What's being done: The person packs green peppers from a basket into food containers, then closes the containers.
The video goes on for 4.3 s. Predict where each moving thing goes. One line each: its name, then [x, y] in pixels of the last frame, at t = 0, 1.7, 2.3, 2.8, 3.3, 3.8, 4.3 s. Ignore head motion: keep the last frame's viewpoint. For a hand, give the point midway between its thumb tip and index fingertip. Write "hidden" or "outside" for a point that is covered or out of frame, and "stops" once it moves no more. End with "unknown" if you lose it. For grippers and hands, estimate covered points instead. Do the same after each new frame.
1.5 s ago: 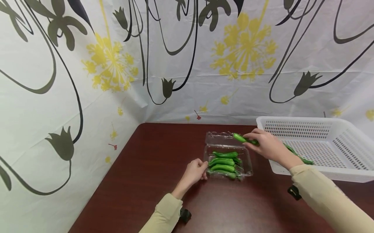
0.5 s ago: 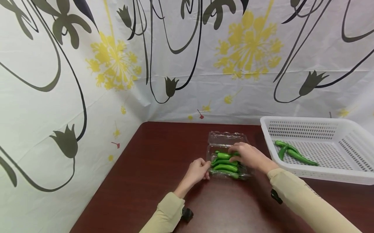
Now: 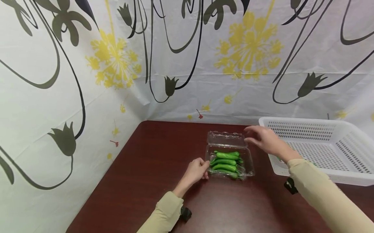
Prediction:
green pepper: hidden hidden [288, 141] [267, 136] [238, 152] [230, 171] [232, 171]

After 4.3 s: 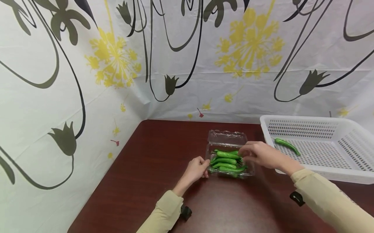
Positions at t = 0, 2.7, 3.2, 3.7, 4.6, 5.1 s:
green pepper: [288, 144] hidden hidden [274, 128] [233, 151] [229, 161]

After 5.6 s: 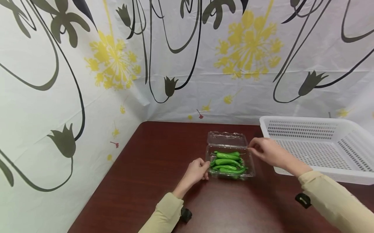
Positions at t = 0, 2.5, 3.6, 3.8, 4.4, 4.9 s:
green pepper: hidden [285, 132] [227, 159] [227, 163] [225, 169] [224, 171]
left hand: [212, 166] [212, 166] [211, 166] [210, 166] [208, 165] [199, 154]
right hand: [252, 150] [292, 141] [237, 162] [237, 166] [231, 163] [248, 135]

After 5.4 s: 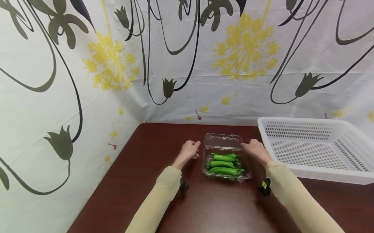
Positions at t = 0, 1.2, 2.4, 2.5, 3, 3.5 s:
left hand: [203, 145] [207, 146] [206, 150] [205, 151] [205, 166] [208, 176]
right hand: [249, 146] [247, 144] [250, 154] [251, 154] [254, 172] [252, 179]

